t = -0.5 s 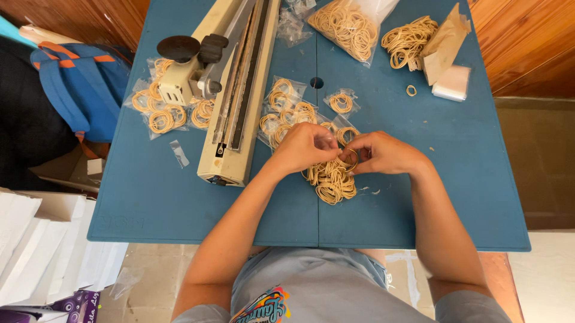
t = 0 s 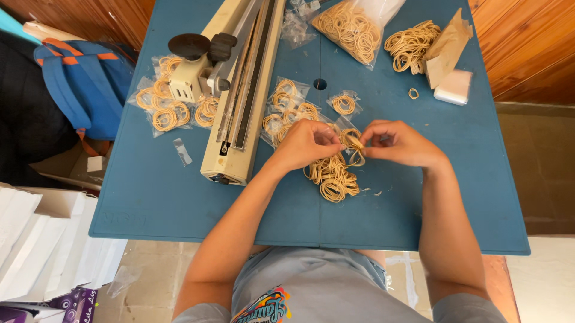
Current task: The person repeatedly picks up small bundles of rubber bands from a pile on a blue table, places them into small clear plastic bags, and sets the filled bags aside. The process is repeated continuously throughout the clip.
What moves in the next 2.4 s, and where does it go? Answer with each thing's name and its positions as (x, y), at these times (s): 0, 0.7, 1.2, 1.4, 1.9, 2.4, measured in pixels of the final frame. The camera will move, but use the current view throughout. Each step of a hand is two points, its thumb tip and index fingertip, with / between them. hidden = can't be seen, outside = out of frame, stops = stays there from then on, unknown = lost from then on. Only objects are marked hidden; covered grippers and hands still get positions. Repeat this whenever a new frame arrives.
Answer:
tangled bunch of tan rubber bands: (334, 176) (334, 177) (339, 168) (344, 167) (466, 103) (433, 125)
left hand: (341, 152)/(340, 146) (347, 157)/(348, 151) (349, 151)/(350, 147) (351, 149)/(351, 141) (330, 113)/(329, 114) (333, 118)/(333, 118)
right hand: (362, 154)/(360, 147) (388, 124)/(390, 99) (370, 153)/(364, 147) (375, 151)/(373, 152) (525, 80)/(514, 95) (454, 114)/(458, 132)

